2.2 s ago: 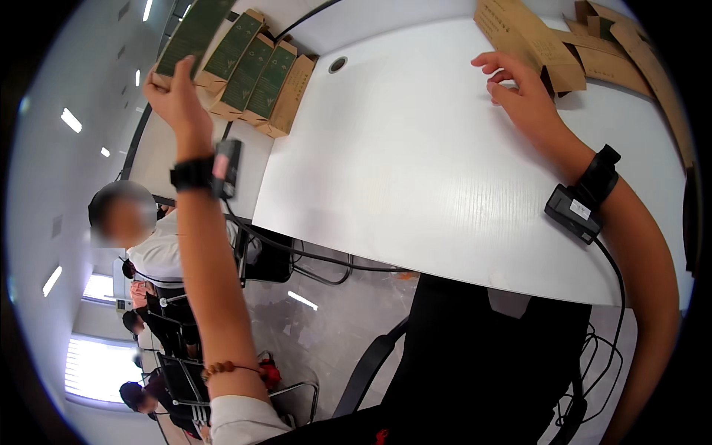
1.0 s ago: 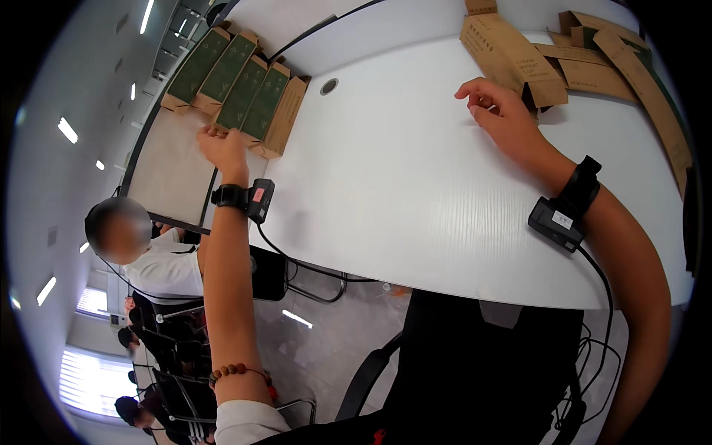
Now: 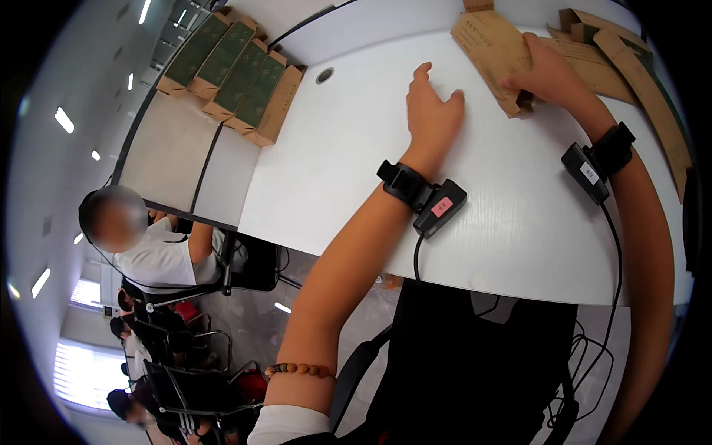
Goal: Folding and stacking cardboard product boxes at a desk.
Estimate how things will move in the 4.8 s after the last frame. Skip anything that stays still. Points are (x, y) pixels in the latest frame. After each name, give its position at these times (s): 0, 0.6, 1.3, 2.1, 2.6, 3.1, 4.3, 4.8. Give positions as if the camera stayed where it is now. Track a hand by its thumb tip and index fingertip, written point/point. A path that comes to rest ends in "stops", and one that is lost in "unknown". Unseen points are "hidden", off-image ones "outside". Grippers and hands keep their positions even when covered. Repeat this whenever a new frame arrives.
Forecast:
green and brown cardboard box: (495, 58) (433, 53) (421, 60) (367, 60) (425, 52) (446, 62) (456, 60) (460, 63)
left hand: (455, 91)/(425, 64) (452, 61)/(423, 37) (420, 82)/(383, 27) (363, 46)/(374, 43) (429, 83)/(392, 22) (427, 82)/(432, 44) (450, 86)/(455, 50) (457, 81)/(445, 48)
right hand: (505, 75)/(521, 41) (448, 86)/(431, 27) (457, 52)/(432, 31) (451, 111)/(441, 80) (451, 83)/(437, 29) (464, 81)/(455, 37) (468, 81)/(458, 40) (467, 84)/(462, 33)

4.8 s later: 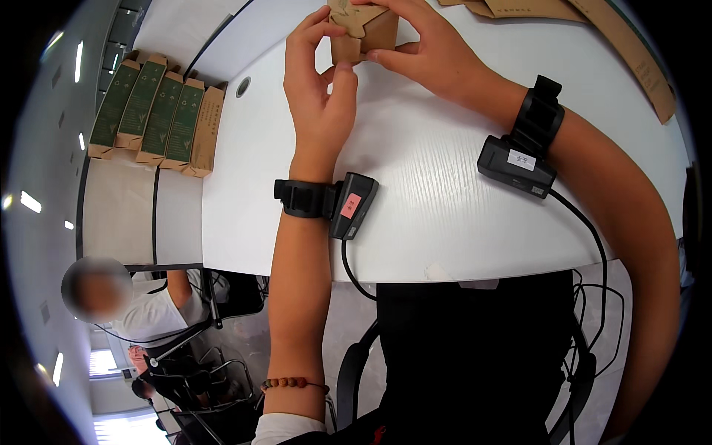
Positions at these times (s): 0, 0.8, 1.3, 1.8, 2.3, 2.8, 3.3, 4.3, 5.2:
green and brown cardboard box: (363, 30) (360, 35) (357, 39) (363, 38) (311, 48) (311, 55) (174, 51) (295, 67) (295, 67)
brown carton with green panel: (528, 8) (528, 8) (528, 8) (528, 8) (528, 8) (528, 8) (528, 8) (528, 8) outside
left hand: (364, 51)/(340, 19) (350, 38)/(330, 31) (349, 41)/(319, 24) (384, 44)/outside (313, 63)/(275, 63) (304, 74)/(266, 66) (181, 90)/(143, 78) (245, 49)/(208, 31) (401, 61)/(365, 43)
right hand: (380, 51)/outside (381, 55)/(357, 6) (383, 51)/(356, 7) (386, 36)/outside (397, 32)/(383, 20) (394, 29)/(385, 19) (404, 48)/(392, 38) (406, 48)/(391, 42) outside

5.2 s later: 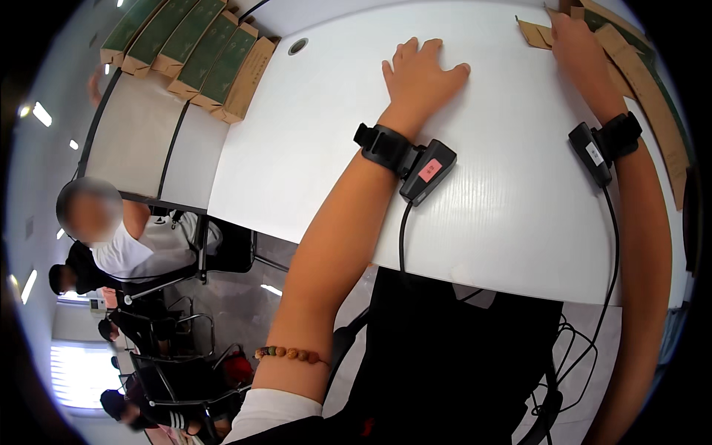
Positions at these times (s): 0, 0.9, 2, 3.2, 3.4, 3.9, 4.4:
green and brown cardboard box: (157, 37) (157, 37) (157, 37) (157, 37) (157, 37) (307, 43) outside
green and brown cardboard box: (189, 37) (189, 37) (189, 37) (182, 44) (201, 54) stops
brown carton with green panel: (573, 47) (457, 44) (507, 30) (489, 31) (490, 34) (496, 39) (497, 40)
left hand: (465, 69)/(433, 41) (415, 19)/(415, 20) (487, 63)/(485, 43) (182, 70)/(162, 85) (192, 70)/(171, 80) (290, 44)/(269, 43) (249, 26)/(218, 22)
right hand: (561, 28)/(557, 31) (476, 43)/(472, 33) (496, 28)/(505, 22) (491, 33)/(498, 20) (493, 34)/(498, 20) (497, 36)/(503, 21) (495, 34)/(506, 23)

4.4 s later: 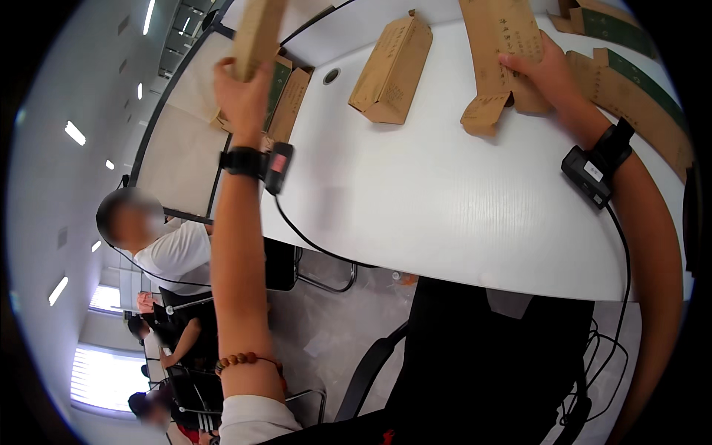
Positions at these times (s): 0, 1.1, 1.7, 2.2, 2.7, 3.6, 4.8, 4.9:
green and brown cardboard box: (258, 33) (218, 79) stops
green and brown cardboard box: (392, 69) (360, 73) (189, 68) (198, 65) (197, 59) (198, 67) stops
brown carton with green panel: (503, 58) (498, 56) (495, 48) (497, 49) (494, 51) (483, 75) (429, 81) (406, 75)
left hand: (280, 64)/(250, 60) (345, 99)/(326, 77) (177, 90)/(166, 82) (206, 91)/(194, 69) (210, 88)/(209, 62) (416, 82)/(372, 63) (440, 66)/outside (427, 65)/(376, 9)
right hand: (500, 53)/(510, 39) (496, 54)/(506, 38) (497, 53)/(504, 37) (499, 55)/(507, 36) (497, 58)/(508, 36) (486, 63)/(486, 45) (466, 34)/outside (481, 35)/outside

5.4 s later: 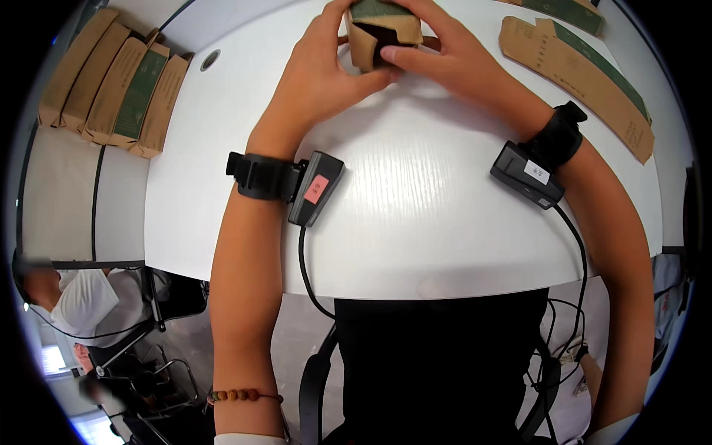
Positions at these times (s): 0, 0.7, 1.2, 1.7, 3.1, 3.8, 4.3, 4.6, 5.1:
left hand: (383, 72)/outside (347, 42)/(370, 31) (354, 40)/(361, 12) (362, 39)/(347, 17) (382, 67)/(382, 42) (374, 50)/(388, 20) (382, 56)/(395, 19) (373, 54)/(388, 21) (375, 49)/(384, 17)
right hand: (390, 51)/outside (412, 38)/(416, 34) (408, 38)/(398, 30) (403, 15)/(406, 13) (394, 47)/(394, 22) (397, 49)/(395, 16) (391, 50)/(404, 16) (402, 57)/(395, 17) (400, 44)/(403, 17)

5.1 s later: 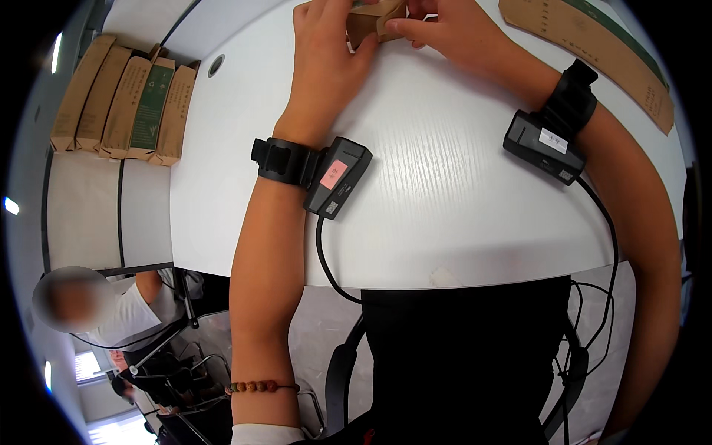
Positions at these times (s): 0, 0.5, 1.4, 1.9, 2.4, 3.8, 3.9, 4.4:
brown carton with green panel: (375, 19) (374, 19) (380, 18) (376, 18) (370, 17) (241, 30) (181, 29) hidden
left hand: (371, 35)/(373, 1) (365, 21)/outside (355, 25)/outside (347, 26)/outside (362, 38)/outside (209, 77)/(179, 56) (150, 79)/(122, 66) unknown
right hand: (394, 26)/outside (387, 28)/outside (411, 9)/outside (406, 2)/outside (408, 6)/outside (389, 24)/(387, 19) (395, 24)/(394, 22) (397, 27)/(400, 28)

